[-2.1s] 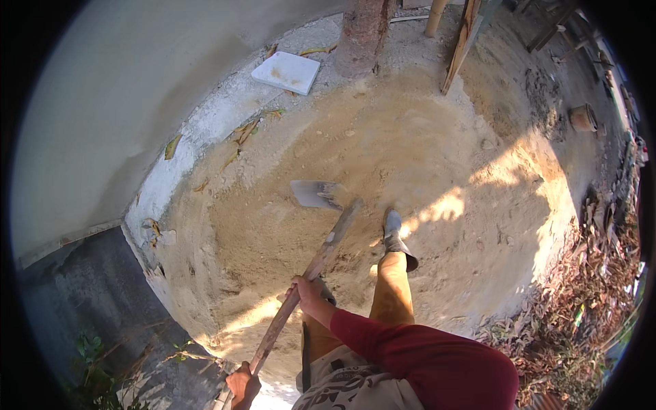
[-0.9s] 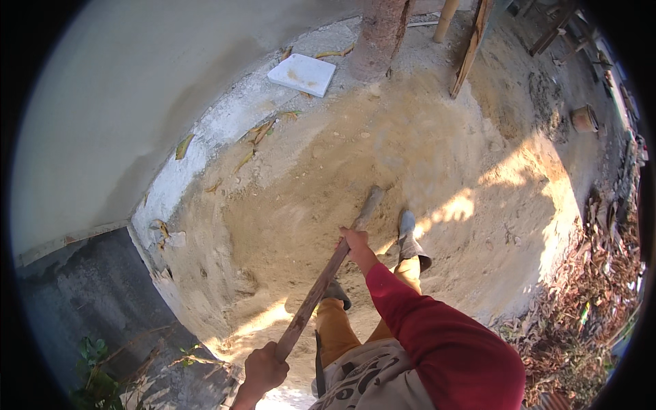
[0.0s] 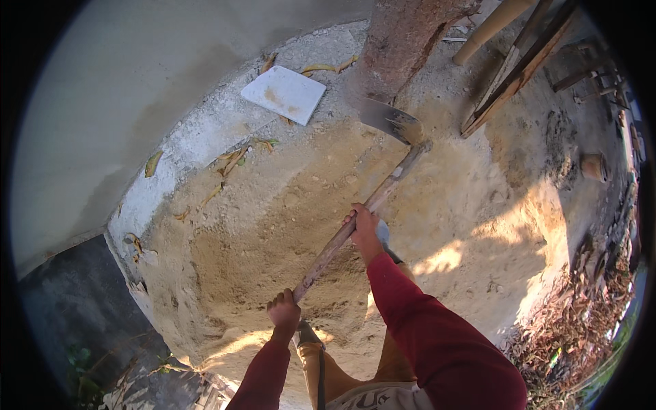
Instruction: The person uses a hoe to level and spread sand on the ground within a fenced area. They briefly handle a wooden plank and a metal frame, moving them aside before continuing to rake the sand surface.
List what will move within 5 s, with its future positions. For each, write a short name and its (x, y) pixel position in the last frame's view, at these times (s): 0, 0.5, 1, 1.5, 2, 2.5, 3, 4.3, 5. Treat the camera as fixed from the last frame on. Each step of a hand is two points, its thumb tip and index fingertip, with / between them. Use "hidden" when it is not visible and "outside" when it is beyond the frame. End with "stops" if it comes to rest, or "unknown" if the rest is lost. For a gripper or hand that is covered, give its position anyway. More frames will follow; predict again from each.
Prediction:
hoe with wooden handle: (375, 200) (347, 196) (288, 268) (304, 295) (399, 159) (386, 170) (339, 193) (373, 213) (278, 309)
left hand: (289, 301)/(290, 297) (311, 278)/(310, 274) (263, 357)/(258, 352) (243, 409)/(240, 406) (373, 210)/(366, 206) (346, 232)/(341, 227) (312, 278)/(306, 271) (319, 302)/(314, 294) (247, 378)/(242, 372)
right hand: (354, 203)/(358, 206) (353, 177)/(353, 180) (291, 241)/(290, 245) (272, 318)/(278, 320) (397, 139)/(398, 139) (385, 161)/(387, 162) (338, 182)/(346, 181) (358, 207)/(360, 211) (277, 294)/(278, 296)

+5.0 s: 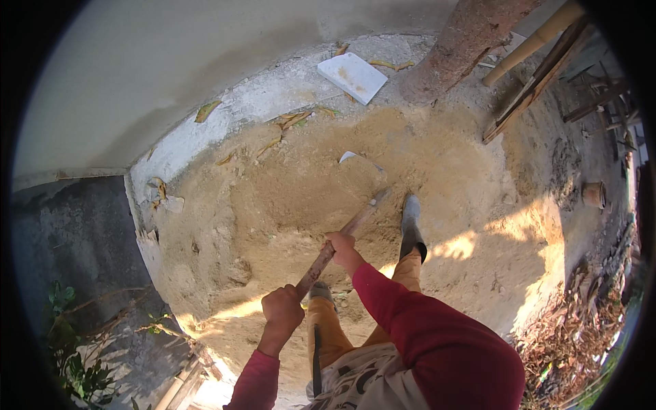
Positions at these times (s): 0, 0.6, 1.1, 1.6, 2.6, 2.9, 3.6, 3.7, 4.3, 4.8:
hoe with wooden handle: (338, 238) (336, 268) (441, 177) (415, 219) (275, 318) (389, 269) (473, 319) (473, 317) (503, 273) (539, 218)
left hand: (294, 305)/(290, 298) (250, 375)/(247, 373) (425, 209)/(423, 208) (391, 261)/(389, 257) outside (286, 368)/(284, 359) (473, 308)/(474, 292) (485, 304)/(484, 285) (518, 259)/(514, 239) (551, 179)/(548, 175)
right hand: (330, 232)/(331, 235) (318, 271)/(323, 275) (434, 174)/(437, 177) (399, 221)/(407, 221) (260, 322)/(264, 322) (393, 260)/(391, 264) (472, 316)/(466, 317) (468, 314)/(462, 315) (504, 270)/(499, 269) (537, 220)/(529, 220)

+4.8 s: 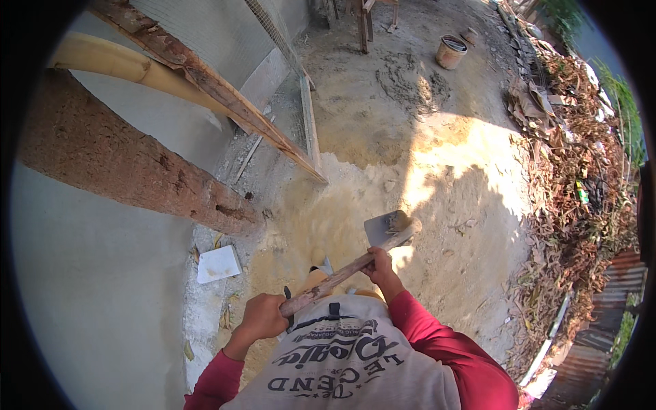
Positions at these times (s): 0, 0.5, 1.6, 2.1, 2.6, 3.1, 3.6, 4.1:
hoe with wooden handle: (359, 263) (285, 226) (283, 220) stops
bamboo pole: (154, 76) (154, 76) (154, 76) (134, 94) (129, 98) (134, 95) (133, 92) (130, 105)
wood-framed wire mesh sieve: (231, 51) (231, 51) (231, 51) (231, 51) (231, 51) (186, 28) (191, 21) (214, 38)
left hand: (285, 318)/(285, 310) (289, 241)/(286, 244) (236, 157)/(215, 169) (148, 79)/(132, 90) (146, 71)/(139, 83) (154, 69)/(142, 80) (158, 67)/(147, 78) (140, 77)/(134, 84)
right hand: (370, 249)/(368, 252) (418, 280)/(416, 282) (398, 109)/(396, 110) (395, 169)/(396, 171) (385, 150)/(385, 152) (132, 32)/(134, 5) (103, 35)/outside (119, 14)/outside

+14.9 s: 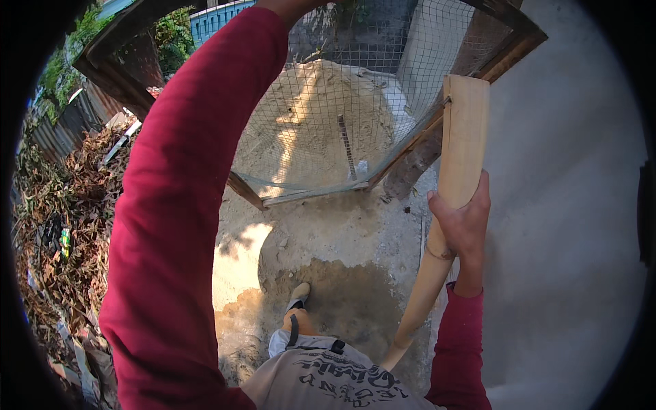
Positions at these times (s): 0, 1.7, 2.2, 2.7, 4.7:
bamboo pole: (445, 236) (417, 297) (442, 315) (434, 303) (375, 331)
wood-framed wire mesh sieve: (328, 92) hidden hidden (264, 138) (313, 203)
right hand: (435, 192)/(460, 172) (417, 222)/(462, 198) (428, 260)/(467, 244) (410, 251)/(459, 232) (190, 251)/(195, 250)

